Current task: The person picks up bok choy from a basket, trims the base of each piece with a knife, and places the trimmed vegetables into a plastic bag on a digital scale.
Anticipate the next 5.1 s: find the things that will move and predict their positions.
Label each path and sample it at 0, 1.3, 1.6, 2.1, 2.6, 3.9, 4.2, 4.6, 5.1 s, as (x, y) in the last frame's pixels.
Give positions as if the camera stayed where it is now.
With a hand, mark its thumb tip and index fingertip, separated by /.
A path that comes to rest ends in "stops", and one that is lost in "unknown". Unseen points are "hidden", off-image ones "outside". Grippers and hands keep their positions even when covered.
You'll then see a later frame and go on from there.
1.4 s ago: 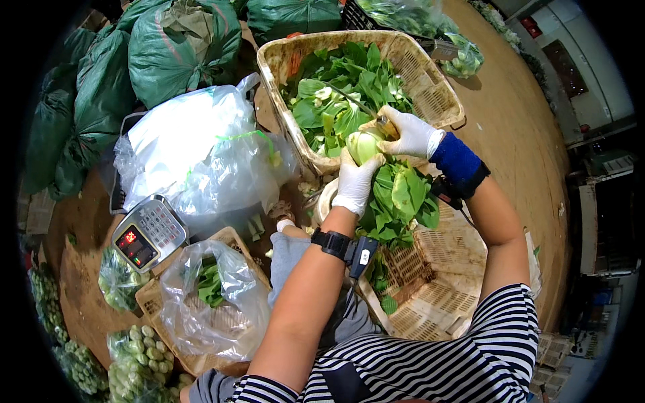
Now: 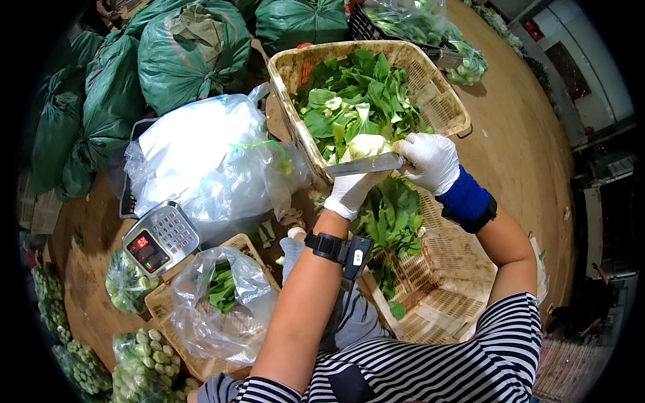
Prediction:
knife with pale handle: (375, 163) (438, 119) (400, 134) hidden hidden hidden (350, 187) stops
large bok choy: (371, 151) (395, 182) (390, 189) (379, 178) (301, 262) (302, 343) (282, 330) (269, 324) (256, 335)
left hand: (391, 164)/(386, 150) (403, 168)/(394, 146) (403, 179)/(392, 155) (340, 170)/(357, 149) (287, 299)/(255, 230) (293, 341)/(294, 291) (229, 327)/(251, 281) (216, 330)/(222, 296) (197, 318)/(190, 330)
right hand: (401, 162)/(401, 152) (415, 152)/(416, 133) (410, 166)/(404, 141) (408, 109)/(416, 110) (339, 182)/(348, 173) (338, 227)/(304, 221) (352, 139)/(355, 85) (276, 340)/(254, 290) (253, 332)/(239, 323)

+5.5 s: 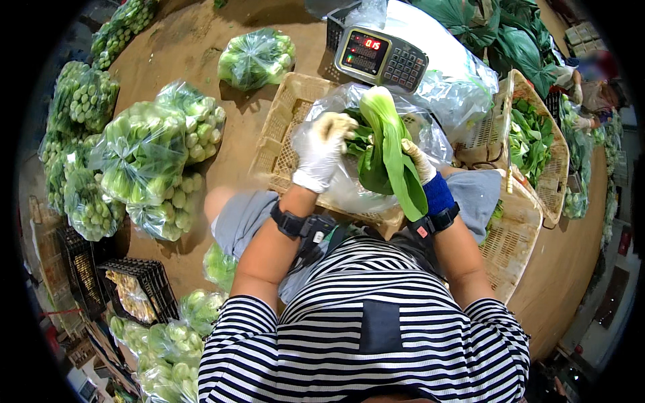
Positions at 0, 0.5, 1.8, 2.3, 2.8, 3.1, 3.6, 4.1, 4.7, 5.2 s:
large bok choy: (390, 146) (397, 168) (413, 129) (380, 151) (321, 130) (325, 132) (337, 131) stops
small bok choy: hidden hidden hidden hidden hidden hidden hidden (436, 251) (449, 238) (505, 223)
clear plastic bag: (355, 151) (347, 147) (347, 147) (355, 148) (346, 126) (344, 120) (363, 128) stops
left hand: (348, 121)/(350, 122) (391, 158)/(388, 165) (381, 161)/(383, 177) (307, 134)/(295, 139) (274, 113)/(278, 109) (271, 105)/(274, 102) (262, 113)/(236, 97) (505, 208)/(505, 208) (507, 213)/(506, 209) (504, 235)/(522, 221)
right hand: (405, 143)/(380, 136) (402, 168)/(394, 142) (430, 122)/(418, 112) (380, 146)/(383, 118) (323, 145)/(315, 124) (330, 147)/(324, 126) (518, 223)/(518, 211) (449, 254)/(445, 252) (448, 240)/(453, 240) (486, 232)/(513, 229)

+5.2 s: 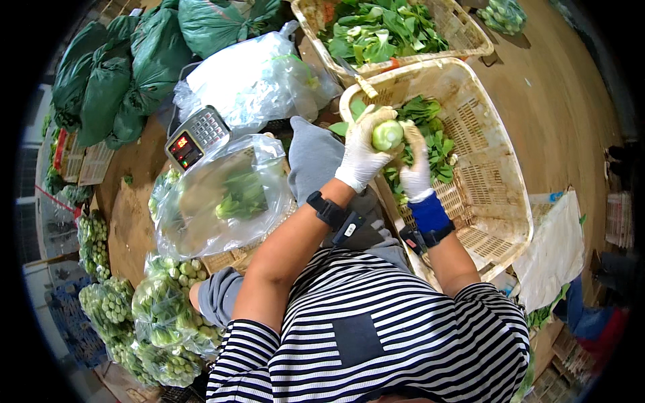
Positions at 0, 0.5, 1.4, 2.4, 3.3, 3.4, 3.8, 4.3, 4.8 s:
small bok choy: (386, 135) (407, 132) (380, 171) (250, 181) (266, 178) stops
leafy bok choy: hidden hidden hidden hidden (425, 159) (422, 158) (438, 157) (359, 119) (341, 121)
left hand: (399, 146)/(392, 115) (342, 140)/(324, 101) (353, 143)/(352, 148) (263, 194)/(261, 188) (234, 196)/(230, 184) (224, 189)/(218, 176) (340, 158)/(344, 143) (379, 138)/(386, 135) (350, 128)/(368, 127)
right hand: (394, 156)/(410, 126) (423, 160)/(437, 130) (409, 180)/(395, 139) (424, 155)/(422, 147) (397, 170)/(395, 164) (406, 163)/(407, 166) (447, 167)/(422, 165) (407, 145)/(405, 139) (378, 151)/(382, 144)

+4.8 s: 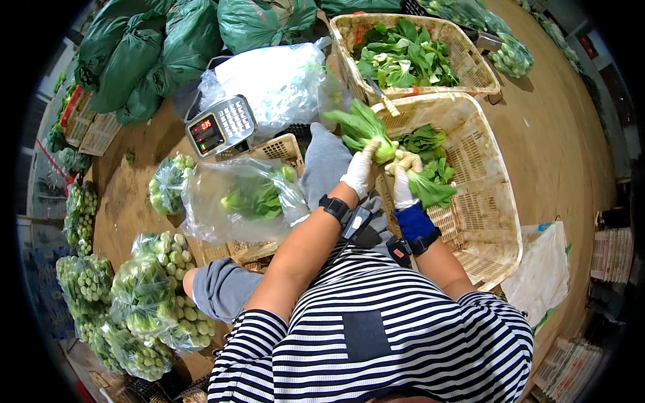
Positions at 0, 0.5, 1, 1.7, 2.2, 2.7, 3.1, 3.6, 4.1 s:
knife with pale handle: (385, 101) (385, 101) (385, 101) (385, 101) (385, 101) (385, 101) (385, 101) (389, 82) (414, 49)
leafy bok choy: (367, 131) (374, 140) (397, 138) (377, 136) (372, 70) hidden hidden hidden hidden
left hand: (374, 138)/(388, 140) (354, 128)/(381, 140) (401, 161)/(407, 167) (384, 143)/(393, 141) (368, 145)/(384, 145) (337, 113)/(360, 112) (353, 107)/(377, 110) (353, 105)/(379, 108) (343, 104)/(372, 106)
right hand: (396, 161)/(400, 156) (387, 152)/(377, 114) (420, 155)/(432, 137) (419, 139)/(418, 134) (450, 22)/(444, 18) (404, 68)/(410, 69) (401, 93)/(376, 77) (412, 92)/(401, 84) (429, 68)/(431, 66)

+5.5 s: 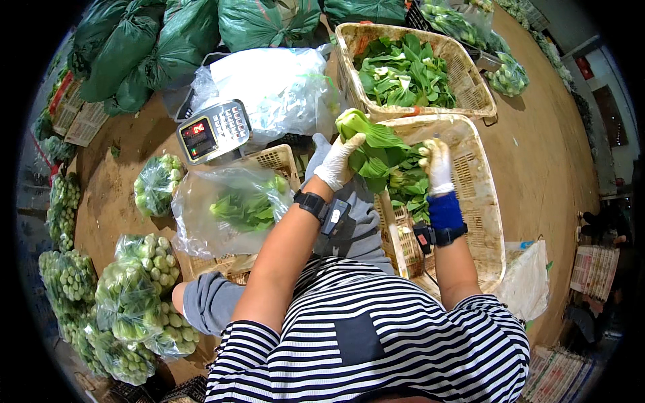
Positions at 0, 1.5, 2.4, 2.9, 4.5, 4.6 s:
knife with pale handle: (424, 153) (442, 153) (380, 114) hidden hidden hidden
leafy bok choy: (371, 146) (379, 138) (297, 172) (275, 194) (243, 209) (243, 209)
left hand: (362, 137)/(367, 125) (397, 142)/(386, 126) (253, 174)/(268, 151) (261, 200)/(253, 185) (164, 233)/(141, 232) (162, 232)/(137, 234)
right hand: (432, 140)/(430, 138) (442, 149)/(444, 148) (379, 122)/(391, 116) (330, 160)/(345, 122) (251, 217)/(240, 200) (270, 209)/(259, 191)

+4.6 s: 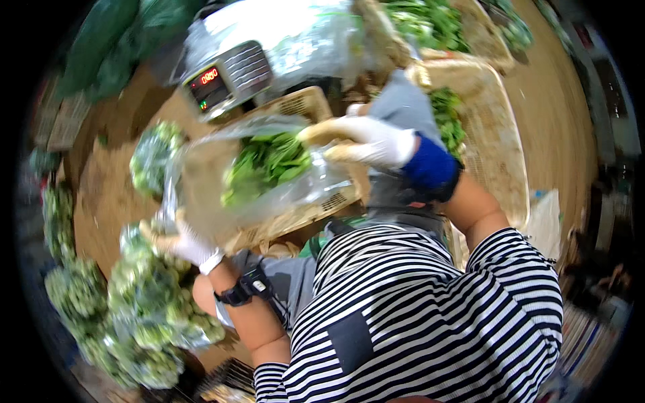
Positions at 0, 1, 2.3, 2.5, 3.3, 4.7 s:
knife with pale handle: hidden (421, 65) (421, 65) (421, 65) (448, 65) (475, 47)
plump bok choy: hidden (434, 123) (431, 129) (427, 126) (397, 85) (428, 70)
left hand: (178, 209)/(146, 219) (449, 99)/(449, 96) (464, 132)/(456, 109) (462, 120)/(457, 100) (435, 80)/(415, 55) (457, 59)/(443, 42)
right hand: (334, 153)/(314, 134) (428, 135)/(428, 122) (479, 122)/(474, 103) (475, 48)/(466, 34) (432, 66)/(430, 64) (477, 63)/(480, 61)

